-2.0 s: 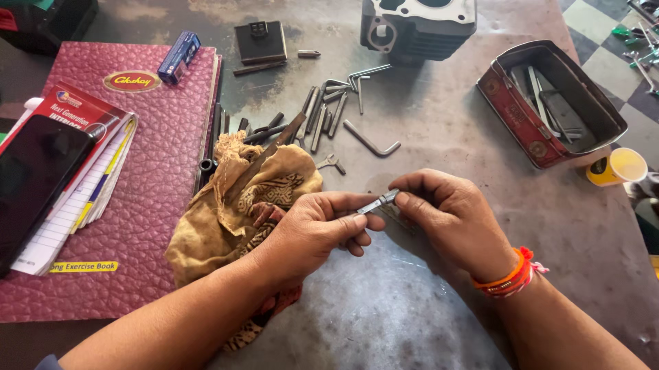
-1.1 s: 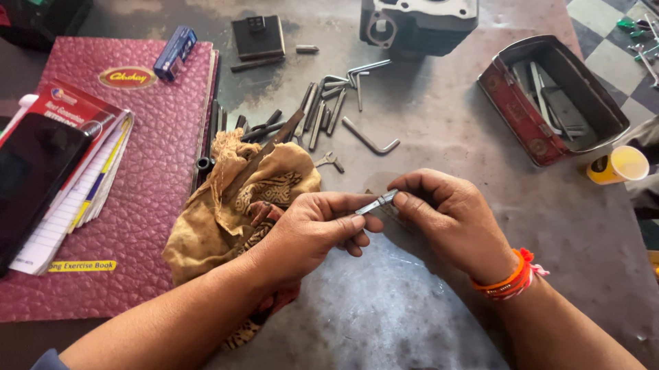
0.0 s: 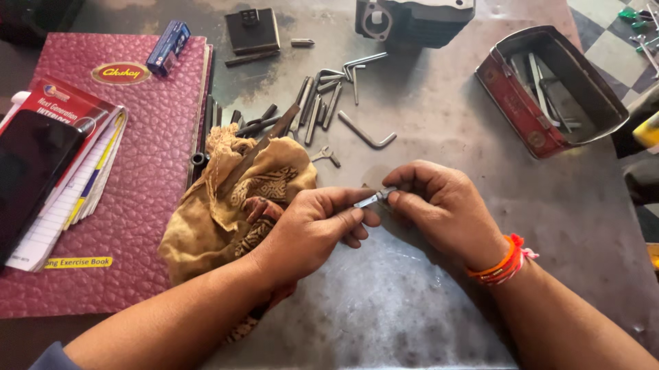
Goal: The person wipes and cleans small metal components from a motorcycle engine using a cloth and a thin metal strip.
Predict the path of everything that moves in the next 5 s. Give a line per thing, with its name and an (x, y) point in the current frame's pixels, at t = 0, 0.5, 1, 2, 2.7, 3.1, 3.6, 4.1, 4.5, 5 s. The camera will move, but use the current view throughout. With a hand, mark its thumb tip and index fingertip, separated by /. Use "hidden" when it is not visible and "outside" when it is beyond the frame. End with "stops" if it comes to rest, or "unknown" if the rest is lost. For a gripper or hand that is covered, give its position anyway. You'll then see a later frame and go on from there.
tan patterned cloth rag: (237, 206) (237, 206) (237, 206) (269, 222) (272, 256) (268, 236) (289, 261) (295, 263) (291, 260) (293, 244)
short silver stepped metal bit: (374, 197) (370, 200) (371, 204) (417, 170) hidden hidden (348, 176) (335, 168) (326, 162) (315, 155)
left hand: (359, 213)/(377, 200) (357, 213)/(374, 203) (360, 215)/(373, 198) (285, 200)/(286, 200) (325, 183)/(324, 187) (272, 156)/(286, 159) (338, 189)/(352, 171) (323, 170)/(324, 178) (331, 184)/(324, 179) (307, 173)/(299, 174)
right hand: (395, 197)/(386, 187) (392, 199)/(384, 190) (392, 212)/(385, 203) (428, 178)/(427, 152) (345, 183)/(333, 175) (451, 132)/(433, 144) (337, 204)/(333, 187) (341, 210)/(344, 201) (373, 176)/(370, 157) (363, 134)/(364, 123)

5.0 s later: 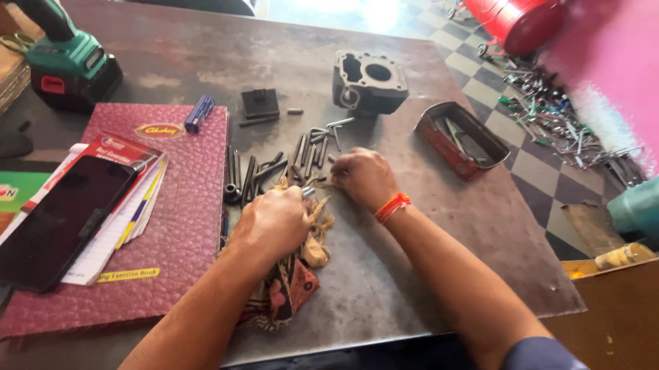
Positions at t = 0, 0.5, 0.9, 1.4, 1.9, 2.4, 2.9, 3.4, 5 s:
tan patterned cloth rag: (288, 265) (282, 259) (399, 207) (375, 209) (431, 237) (377, 255) (560, 289) hidden (283, 256)
rusty thin metal strip (hacksaw blade): hidden hidden (360, 185) (353, 188) (347, 190) (336, 186) (334, 190) (334, 191) (330, 207)
short silver stepped metal bit: (308, 191) (277, 155) (316, 187) (358, 220) (343, 213) (341, 214) (338, 215) hidden hidden
left hand: (303, 204)/(294, 207) (286, 161)/(296, 178) (332, 195)/(323, 201) (357, 227)/(349, 211) (339, 219)/(330, 209) (323, 216)/(321, 214) (328, 225)/(325, 220) (332, 221)/(321, 220) (273, 334)/(274, 314)
right hand: (340, 180)/(340, 172) (315, 206)/(318, 170) (391, 156)/(383, 122) (380, 145)/(367, 135) (445, 205)/(433, 192) (346, 293)/(340, 277) (549, 332)/(541, 304) unknown

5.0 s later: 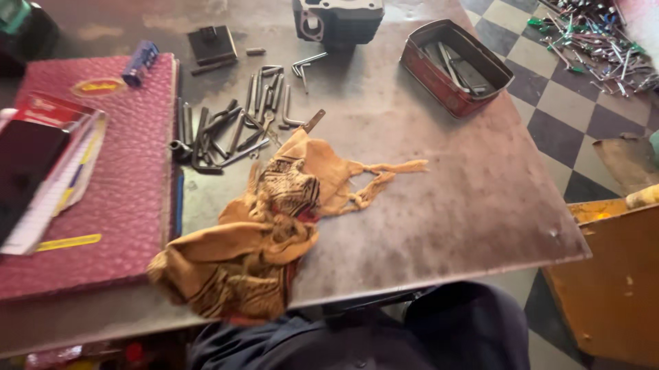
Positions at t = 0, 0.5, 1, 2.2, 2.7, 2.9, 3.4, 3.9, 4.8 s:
short silver stepped metal bit: hidden hidden hidden (414, 96) (395, 104) stops
large silver Allen key: (286, 109) (286, 109) (286, 109) (286, 109) (286, 109) (286, 109) hidden hidden (286, 127)

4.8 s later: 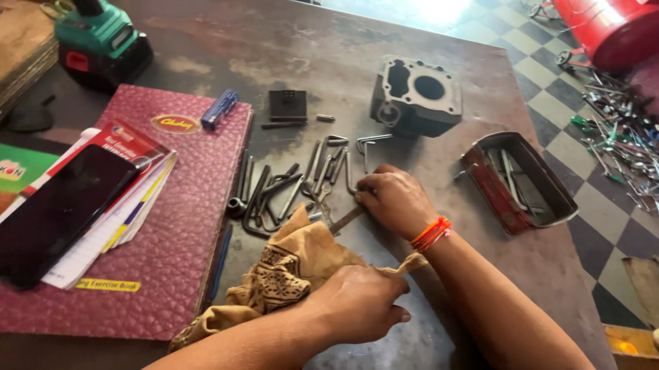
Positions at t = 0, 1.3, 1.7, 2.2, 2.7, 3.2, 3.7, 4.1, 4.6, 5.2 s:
rusty thin metal strip (hacksaw blade): (347, 219) (347, 219) (347, 219) (347, 219) (347, 219) (347, 219) (410, 210) (455, 204) (439, 234) (583, 178)
large silver Allen key: (349, 177) (509, 191) (512, 186) (512, 186) (512, 186) (512, 186) (512, 186) (512, 186) (512, 186) hidden
long silver screwdriver bit: (338, 168) (338, 168) (338, 168) (347, 171) (364, 182) (385, 237) (395, 227) (390, 228) (401, 227) (402, 223)
left hand: (406, 319)/(398, 298) (402, 314)/(395, 292) (409, 323)/(404, 300) (405, 326)/(396, 307) (406, 296)/(402, 272) (380, 242)/(386, 239) (373, 238)/(379, 226) (377, 234)/(378, 227) (390, 236)/(385, 216) (390, 231)/(378, 229)
right hand: (360, 193)/(362, 185) (520, 189)/(521, 187) (376, 178)/(374, 172) (354, 179)/(349, 169) (372, 190)/(367, 183) (405, 233)/(393, 219) (381, 220)/(382, 214) (478, 231)/(477, 207) (472, 257)/(457, 239) (586, 213)/(594, 197)

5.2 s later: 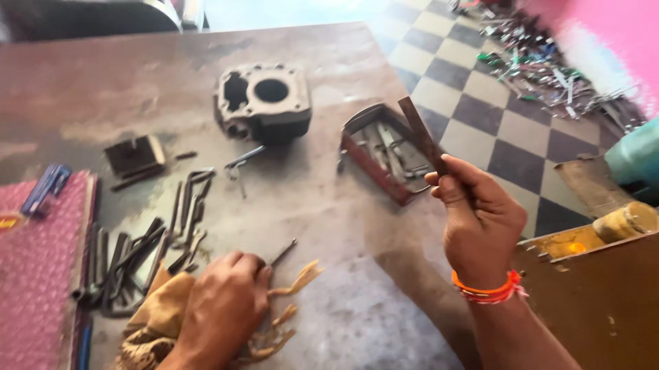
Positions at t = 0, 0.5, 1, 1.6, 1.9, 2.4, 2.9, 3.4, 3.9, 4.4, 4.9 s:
rusty thin metal strip (hacksaw blade): (427, 144) (467, 128) (360, 218) (373, 243) (371, 253) (361, 241) (358, 251) (356, 249) (353, 242) (353, 247) (356, 243)
long silver screwdriver bit: (281, 254) hidden hidden hidden (200, 230) stops
dark pointed screwdriver bit: hidden hidden hidden hidden (281, 265) (294, 272) stops
left hand: (275, 266)/(266, 266) (400, 167)/(401, 179) (172, 200)/(175, 197) (206, 224)/(204, 222) (267, 274)/(260, 269) (285, 276)/(285, 275) (286, 275)/(288, 276) (284, 279)/(283, 281) (283, 277)/(283, 279) (280, 282)/(284, 279) (280, 286)/(284, 280)
right hand: (446, 177)/(448, 158) (472, 159)/(474, 144) (389, 240)/(367, 210) (380, 239)/(365, 233) (366, 250)/(359, 250) (338, 252)/(331, 245) (328, 264)/(320, 257) (324, 263)/(318, 258) (324, 258)/(318, 255) (323, 259)/(317, 255) (328, 258)/(322, 253)

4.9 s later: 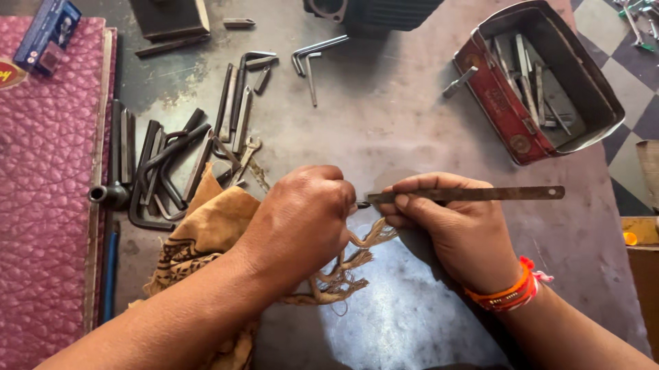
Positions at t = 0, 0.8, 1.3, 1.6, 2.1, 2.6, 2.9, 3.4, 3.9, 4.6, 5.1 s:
rusty thin metal strip (hacksaw blade): (465, 194) (469, 204) (465, 202) (466, 203) (466, 200) (471, 205) (470, 207) (471, 209) (462, 198) (469, 199) (470, 204)

